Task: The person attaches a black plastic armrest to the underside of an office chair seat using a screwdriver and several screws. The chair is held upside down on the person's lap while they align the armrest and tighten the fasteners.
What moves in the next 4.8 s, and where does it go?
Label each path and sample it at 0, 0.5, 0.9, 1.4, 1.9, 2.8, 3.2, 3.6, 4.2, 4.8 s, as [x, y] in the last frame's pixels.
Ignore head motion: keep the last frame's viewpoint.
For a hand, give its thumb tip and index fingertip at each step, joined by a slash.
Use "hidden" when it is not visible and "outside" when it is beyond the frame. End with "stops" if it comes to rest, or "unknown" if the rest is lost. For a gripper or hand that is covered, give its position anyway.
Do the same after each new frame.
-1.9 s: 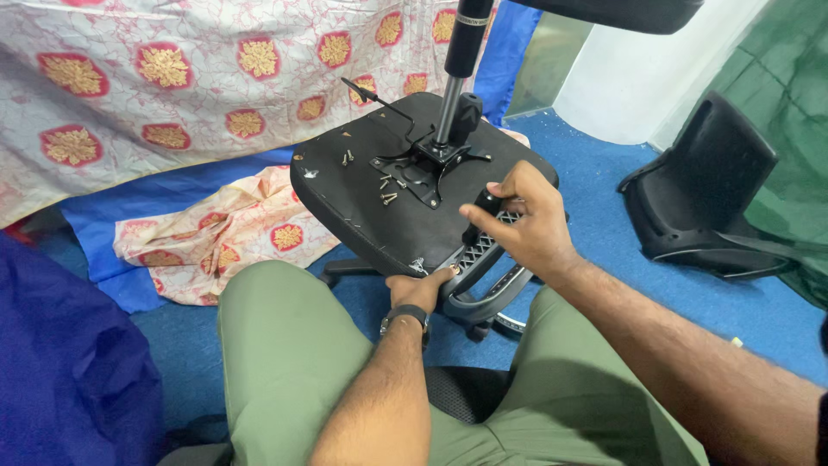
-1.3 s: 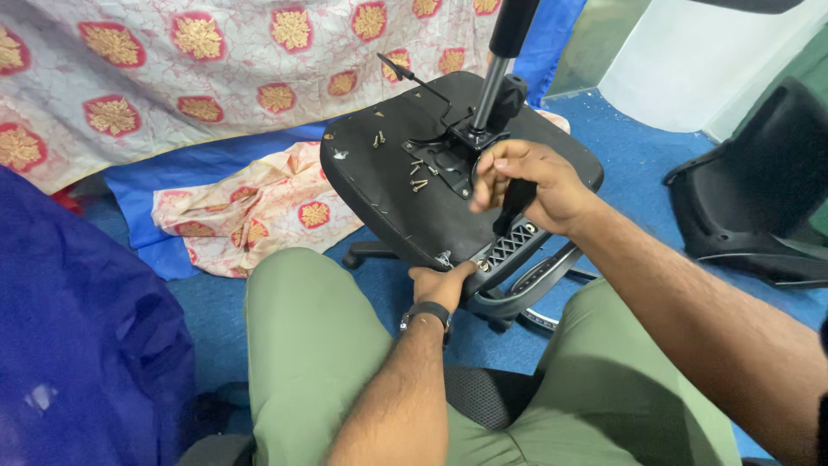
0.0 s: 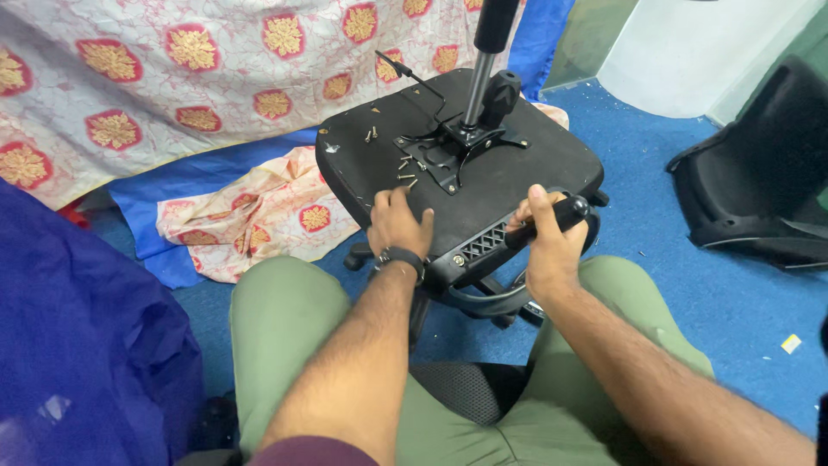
black-handled screwdriver: [528, 232] [565, 254] [575, 256] [581, 249] [562, 258] [537, 263] [536, 254] [538, 253] [546, 248] [543, 239]
upturned black office chair seat: [455, 168] [455, 168] [455, 168] [461, 173] [473, 180] [468, 177] stops
black plastic armrest: [502, 264] [502, 264] [502, 264] [480, 271] [471, 276] [453, 270] [451, 265] [453, 265] [441, 260] [444, 266]
metal screw: [411, 185] [411, 185] [405, 187] [448, 191] [457, 214] hidden hidden hidden hidden hidden
left hand: [430, 212]/[406, 189] [419, 198]/[395, 181] [406, 192]/[397, 189] [447, 189]/[435, 191] [457, 214]/[448, 213] [466, 212]/[461, 207] [465, 214]/[461, 209] [466, 216]/[461, 212] [433, 210]/[429, 208] [439, 232]/[438, 226]
right hand: [535, 190]/[535, 215] [575, 200]/[575, 219] [569, 213]/[572, 233] [546, 248]/[559, 224] [534, 281]/[550, 244] [509, 289]/[518, 234] [506, 277]/[521, 228] [507, 272]/[520, 231] [514, 243]/[523, 235] [518, 209]/[522, 216]

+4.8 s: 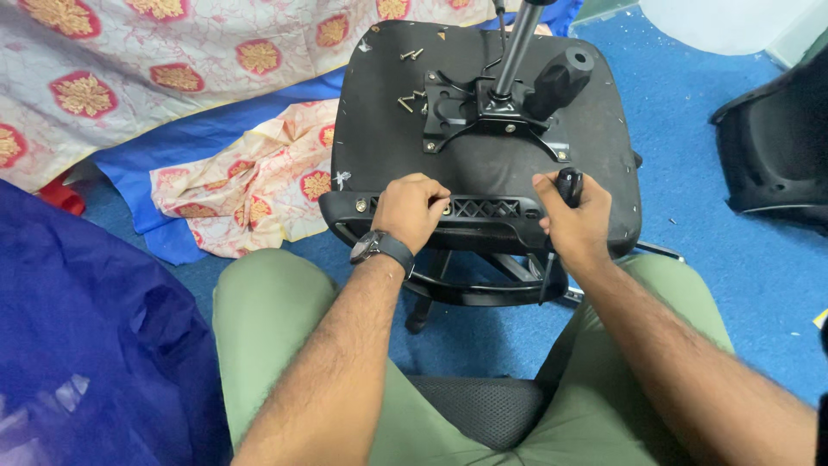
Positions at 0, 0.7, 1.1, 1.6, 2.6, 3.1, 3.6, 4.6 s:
black-handled screwdriver: [564, 214] [548, 190] [512, 146] [477, 143] [445, 138] [439, 140] [450, 145] [450, 144]
upturned black office chair seat: [485, 135] [476, 130] [467, 124] [463, 121] [463, 121] [467, 119] [464, 119] [472, 119]
black plastic armrest: [450, 241] [442, 233] [438, 230] [437, 228] stops
left hand: [445, 203]/[444, 196] [445, 196]/[442, 188] [438, 192]/[435, 173] [440, 194]/[436, 172] [427, 194]/[434, 167] [424, 196]/[437, 169] [426, 200]/[437, 168] [433, 198]/[439, 168]
right hand: [537, 178]/[541, 186] [532, 169]/[536, 177] [522, 133]/[534, 99] [481, 125]/[492, 91] [456, 127]/[467, 104] [455, 138]/[460, 114] [452, 130]/[477, 114] [448, 122]/[475, 103]

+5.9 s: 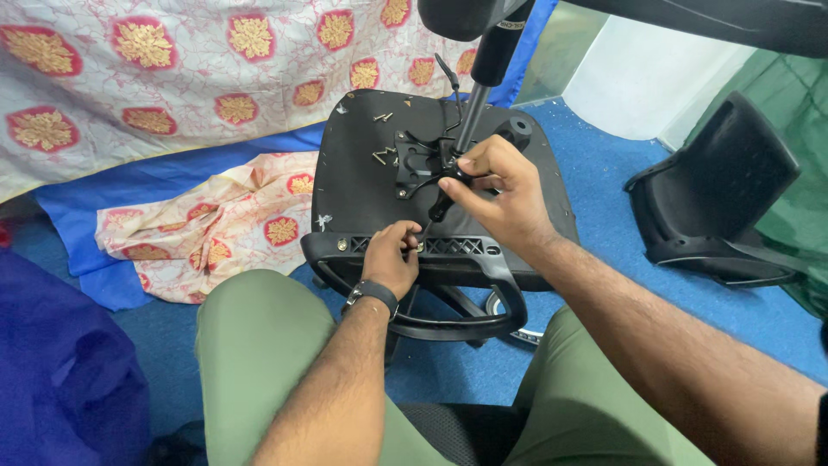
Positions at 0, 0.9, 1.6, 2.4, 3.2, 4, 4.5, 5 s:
black-handled screwdriver: [441, 205] [438, 197] [445, 201] [428, 205] [432, 200] [430, 182] stops
left hand: [414, 254]/[418, 228] [413, 252]/[420, 228] [418, 253]/[422, 230] [427, 242]/[421, 233] [424, 244]/[419, 231] [453, 179]/[431, 153] [451, 173]/[439, 155] [459, 174]/[442, 154]
right hand: [445, 184]/[468, 174] [452, 183]/[461, 168] [445, 182]/[477, 167] [421, 183]/[443, 175] [445, 192]/[456, 178] [435, 174]/[451, 167] [432, 168]/[456, 165] [447, 165]/[449, 158]

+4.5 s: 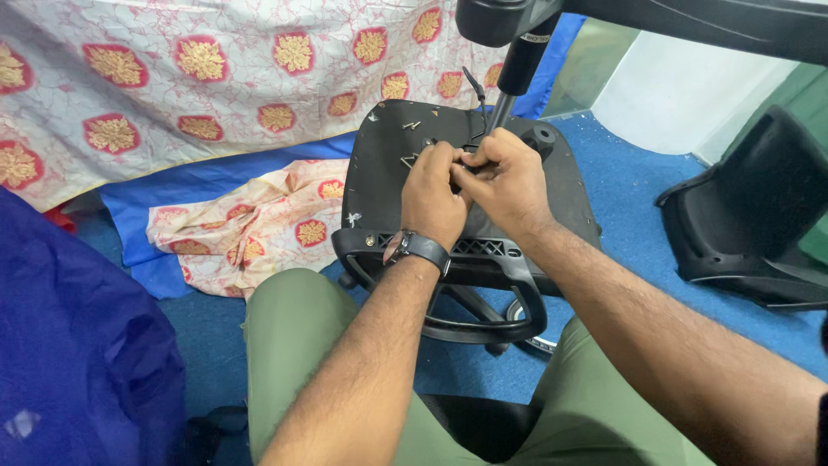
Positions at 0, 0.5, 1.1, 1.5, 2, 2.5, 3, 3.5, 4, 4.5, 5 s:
black-handled screwdriver: [457, 181] [456, 181] [453, 175] [459, 175] [466, 175] [459, 169] [458, 167] [462, 174] stops
left hand: [471, 173]/[460, 155] [478, 174]/[462, 153] [470, 172]/[458, 160] [480, 164]/[463, 165] [484, 159]/[467, 166] [480, 151]/[463, 160] [478, 151]/[466, 155] [472, 165]/[471, 157] [481, 167]/[462, 167] [486, 171]/[472, 158] [479, 171]/[476, 153]
right hand: [452, 168]/[476, 165] [467, 165]/[469, 158] [475, 168]/[465, 157] [463, 186]/[456, 157] [465, 179]/[459, 163] [462, 179]/[474, 158] [466, 180]/[465, 161] [462, 189]/[463, 149] [458, 190]/[470, 163] [462, 182]/[475, 164] [463, 184]/[462, 139]

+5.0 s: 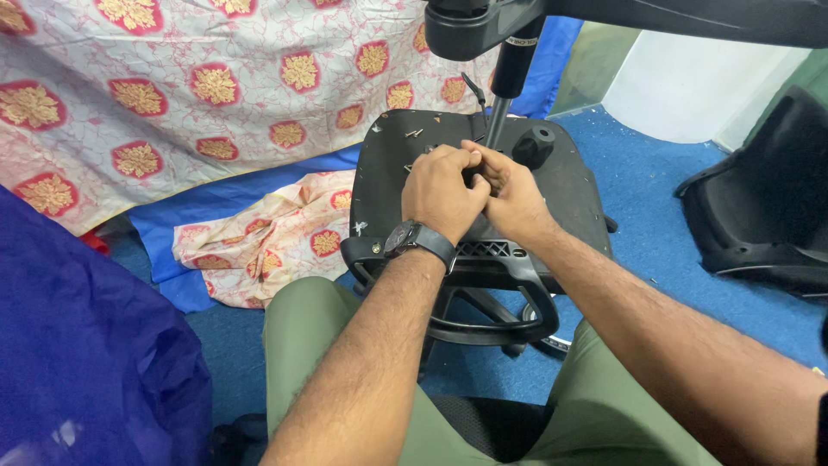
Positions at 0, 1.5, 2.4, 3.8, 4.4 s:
left hand: [482, 176]/[477, 158] [483, 176]/[478, 162] [490, 176]/[484, 152] [487, 181]/[480, 164] [493, 181]/[482, 177]
right hand: [468, 190]/[464, 145] [471, 188]/[465, 169] [466, 190]/[470, 156] [470, 193]/[471, 165] [469, 193]/[469, 184]

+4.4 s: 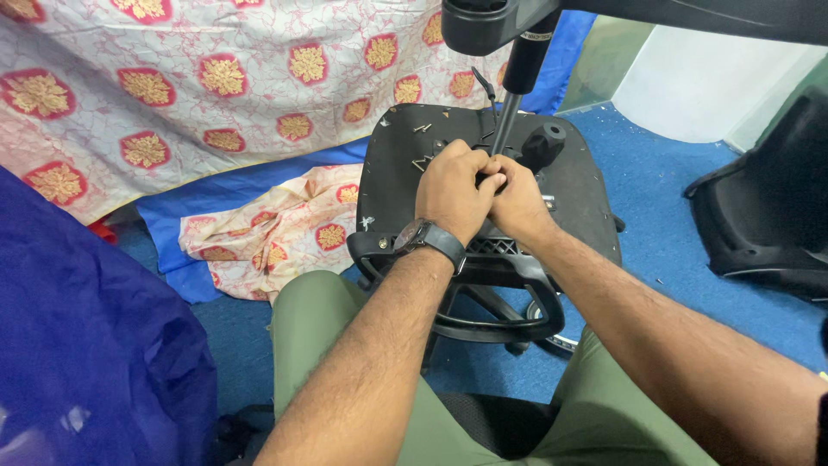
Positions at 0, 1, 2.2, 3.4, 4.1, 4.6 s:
black-handled screwdriver: [483, 179] [483, 173] [465, 175] [476, 172] [468, 170] [467, 160]
left hand: [499, 175]/[488, 171] [483, 166]/[491, 150] [463, 174]/[464, 161] [475, 172]/[477, 153] [465, 166]/[466, 161] [478, 168]/[461, 162]
right hand: [474, 187]/[475, 177] [471, 180]/[470, 164] [456, 189]/[455, 163] [457, 175]/[458, 160] [456, 187]/[442, 156] [458, 176]/[468, 169]

